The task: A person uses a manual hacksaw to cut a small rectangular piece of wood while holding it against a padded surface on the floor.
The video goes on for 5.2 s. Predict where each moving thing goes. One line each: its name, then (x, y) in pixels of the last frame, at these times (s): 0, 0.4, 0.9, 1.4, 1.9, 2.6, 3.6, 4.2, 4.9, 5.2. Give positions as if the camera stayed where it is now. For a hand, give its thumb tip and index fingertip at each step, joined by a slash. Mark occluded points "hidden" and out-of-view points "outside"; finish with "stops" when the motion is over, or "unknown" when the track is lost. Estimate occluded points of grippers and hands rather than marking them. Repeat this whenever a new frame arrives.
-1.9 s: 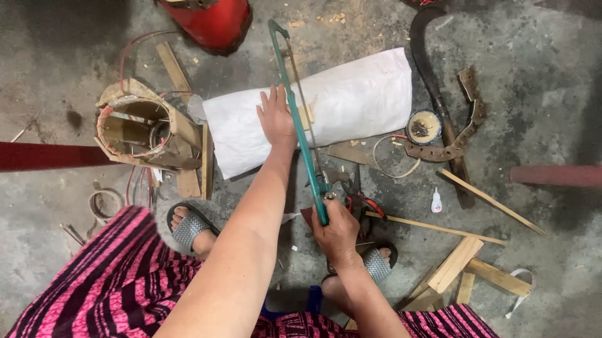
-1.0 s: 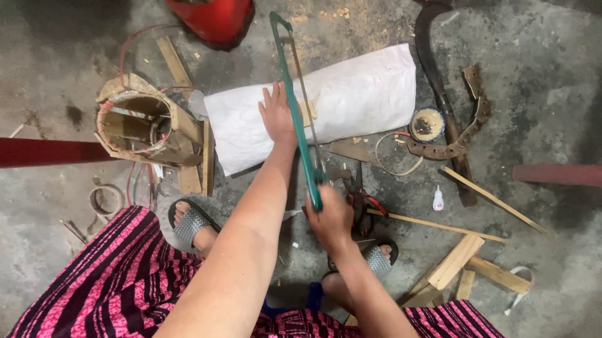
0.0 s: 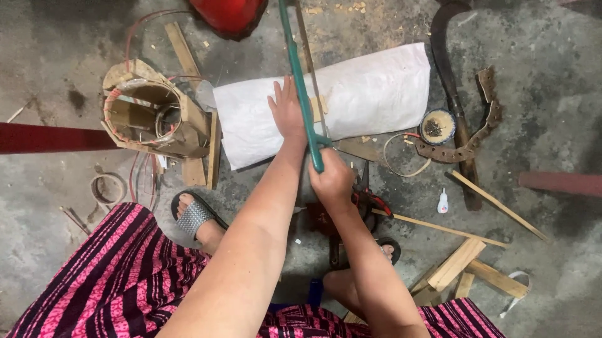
green hacksaw: (297, 69) (309, 117) (307, 101) (303, 83) (312, 110) (312, 103) (316, 110) (311, 71) (303, 72) (313, 119)
right hand: (312, 155)/(317, 164) (322, 204)/(326, 206) (317, 191)/(326, 195) (318, 168)/(320, 176) (331, 200)/(334, 201) (327, 191)/(332, 200) (333, 202)/(335, 207) (320, 152)/(324, 161) (312, 157)/(318, 165) (328, 213)/(333, 216)

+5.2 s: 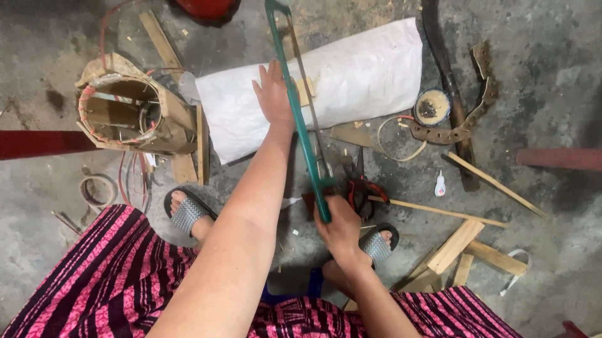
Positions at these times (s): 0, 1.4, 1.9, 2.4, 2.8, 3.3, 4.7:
green hacksaw: (297, 110) (298, 70) (289, 75) (300, 108) (291, 83) (291, 82) (297, 100)
right hand: (318, 206)/(323, 209) (314, 159)/(317, 160) (308, 171)/(312, 173) (318, 209)/(322, 207) (311, 176)/(315, 176) (307, 175)/(312, 178) (319, 190)/(324, 192)

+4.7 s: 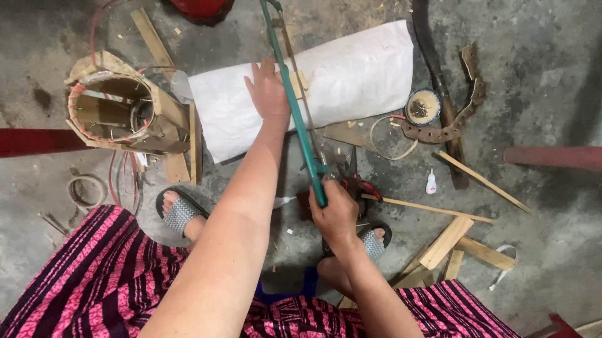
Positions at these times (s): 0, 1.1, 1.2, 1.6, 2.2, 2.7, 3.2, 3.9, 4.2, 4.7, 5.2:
green hacksaw: (293, 98) (283, 62) (289, 79) (291, 82) (285, 63) (293, 96) (282, 63) (290, 83) (286, 80) (310, 90) (334, 131)
small rectangular wood block: (295, 84) (298, 85) (300, 85) (299, 84) (299, 88) (298, 83) (296, 85) (301, 85) (299, 84) (297, 95) (306, 124)
left hand: (284, 68)/(278, 61) (282, 71)/(276, 57) (285, 70)/(276, 58) (283, 71)/(275, 57) (279, 77)/(277, 59) (278, 69)/(276, 56) (279, 74)/(275, 58) (289, 69)/(280, 54) (287, 74)/(279, 55) (288, 84)/(284, 67) (305, 136)/(300, 115)
right hand: (314, 189)/(319, 190) (306, 155)/(311, 159) (311, 173)/(315, 176) (311, 176)/(318, 178) (302, 150)/(307, 162) (309, 186)/(319, 192) (306, 156)/(311, 163) (309, 183)/(315, 180) (302, 175)/(307, 174) (325, 178)/(329, 179) (352, 225)/(355, 224)

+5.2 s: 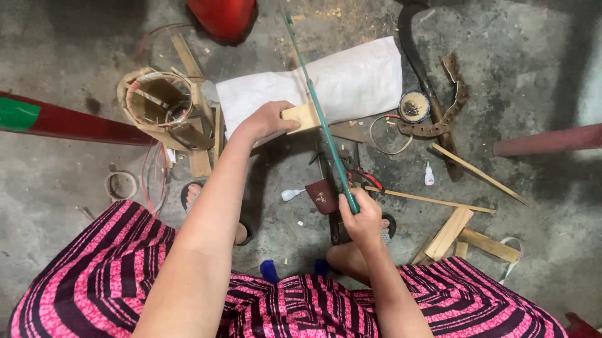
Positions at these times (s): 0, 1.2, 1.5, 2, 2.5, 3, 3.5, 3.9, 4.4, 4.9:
green hacksaw: (319, 111) (313, 83) (312, 82) (295, 89) (291, 88) (288, 92) (279, 72) (286, 86) stops
small rectangular wood block: (300, 118) (295, 106) (291, 99) (297, 100) (291, 100) (292, 99) stops
left hand: (300, 126)/(295, 112) (283, 110)/(284, 107) (279, 108)/(281, 104) (281, 106)/(284, 109) (280, 102)/(282, 108) (280, 100)/(281, 107) (281, 99)/(281, 104) (282, 97)/(283, 106) (280, 94)/(280, 101) (279, 93)/(280, 101)
right hand: (339, 195)/(342, 194) (330, 162)/(328, 170) (327, 159)/(326, 165) (311, 165)/(314, 170) (306, 168)/(311, 168) (307, 173)/(312, 173) (298, 154)/(303, 156) (306, 166)/(311, 167) stops

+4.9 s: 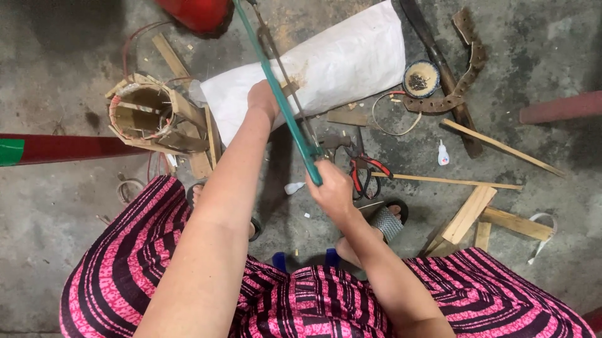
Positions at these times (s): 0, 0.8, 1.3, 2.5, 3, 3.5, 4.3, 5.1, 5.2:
green hacksaw: (275, 84) (260, 52) (260, 53) (333, 139) (333, 148) (322, 150) (346, 126) (283, 70) (280, 79)
small rectangular wood block: (288, 89) (288, 87) (290, 88) (276, 122) (289, 150) (285, 145) (294, 87) (290, 95) (292, 96)
left hand: (274, 90)/(277, 97) (272, 90)/(274, 96) (273, 93)/(276, 99) (279, 132)/(273, 122) (285, 150)/(291, 150) (268, 139)/(291, 142) (297, 102)/(287, 75) (273, 82)/(271, 73) (273, 83)/(270, 73)
right hand: (307, 170)/(313, 170) (295, 139)/(303, 142) (296, 140)/(304, 144) (346, 225)/(347, 229) (344, 219)/(341, 224) (343, 223)/(342, 226) (362, 211)/(360, 213) (311, 152)/(313, 157) (304, 153)/(309, 156)

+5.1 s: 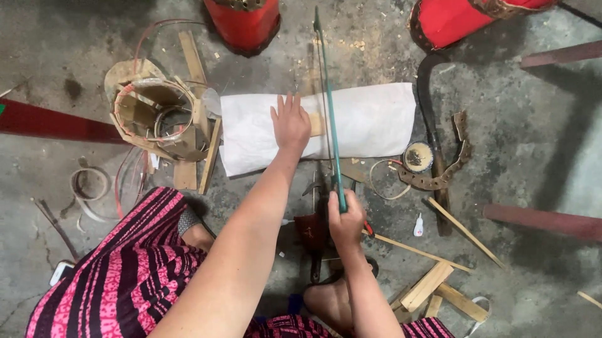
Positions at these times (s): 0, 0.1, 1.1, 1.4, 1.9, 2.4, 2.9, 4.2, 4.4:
green hacksaw: (330, 108) (323, 114) (311, 103) (316, 132) (318, 132) (322, 139) (322, 141) (321, 112) (318, 125)
right hand: (331, 192)/(332, 197) (324, 191)/(327, 195) (317, 179)/(320, 184) (319, 212)/(325, 214) (322, 211)/(328, 213) (323, 217)/(332, 224) (323, 218)/(331, 218) (321, 191)/(323, 200) (320, 206)/(325, 209)

